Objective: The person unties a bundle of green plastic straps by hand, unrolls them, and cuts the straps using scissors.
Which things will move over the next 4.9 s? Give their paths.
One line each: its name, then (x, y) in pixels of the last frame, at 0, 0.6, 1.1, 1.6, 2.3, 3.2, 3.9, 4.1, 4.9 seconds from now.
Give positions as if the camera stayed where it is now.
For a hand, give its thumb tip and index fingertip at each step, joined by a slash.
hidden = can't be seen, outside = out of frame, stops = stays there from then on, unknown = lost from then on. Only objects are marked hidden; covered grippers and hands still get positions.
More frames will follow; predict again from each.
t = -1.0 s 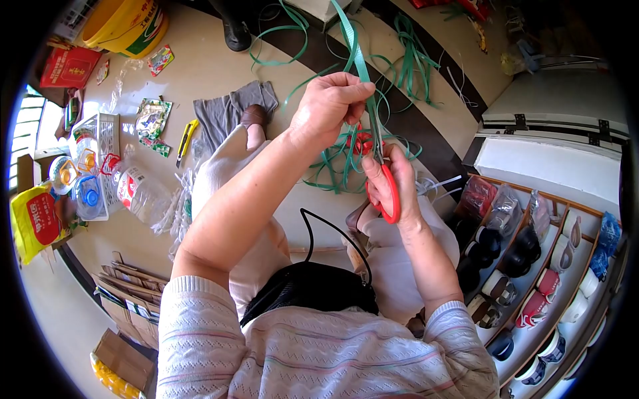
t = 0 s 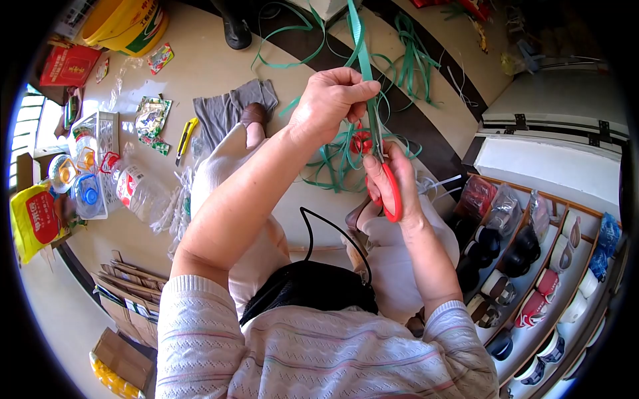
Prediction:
left hand: (378, 83)/(366, 91) (380, 85)/(371, 92) (373, 80)/(367, 86) (378, 82)/(369, 89) (370, 68)/(363, 74) (374, 78)/(371, 86) (374, 77)/(366, 88) stops
right hand: (366, 156)/(369, 153) (376, 156)/(371, 157) (365, 158)/(363, 165) (366, 158)/(363, 159) (363, 159)/(363, 165) (362, 158)/(362, 161) stops

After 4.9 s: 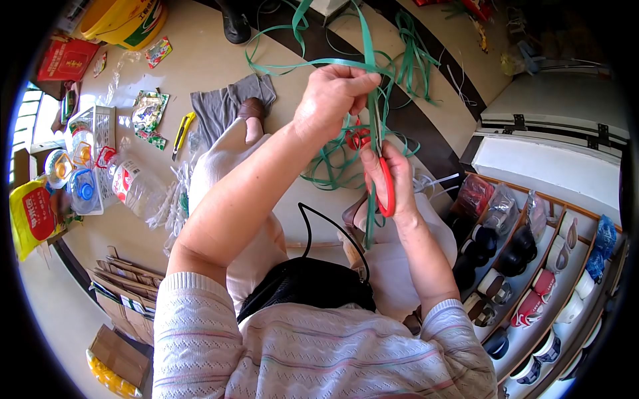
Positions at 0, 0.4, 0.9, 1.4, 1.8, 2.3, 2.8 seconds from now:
left hand: (379, 76)/(370, 86) (372, 60)/(366, 71) (380, 71)/(370, 82) (368, 54)/(362, 62) (375, 66)/(366, 75) stops

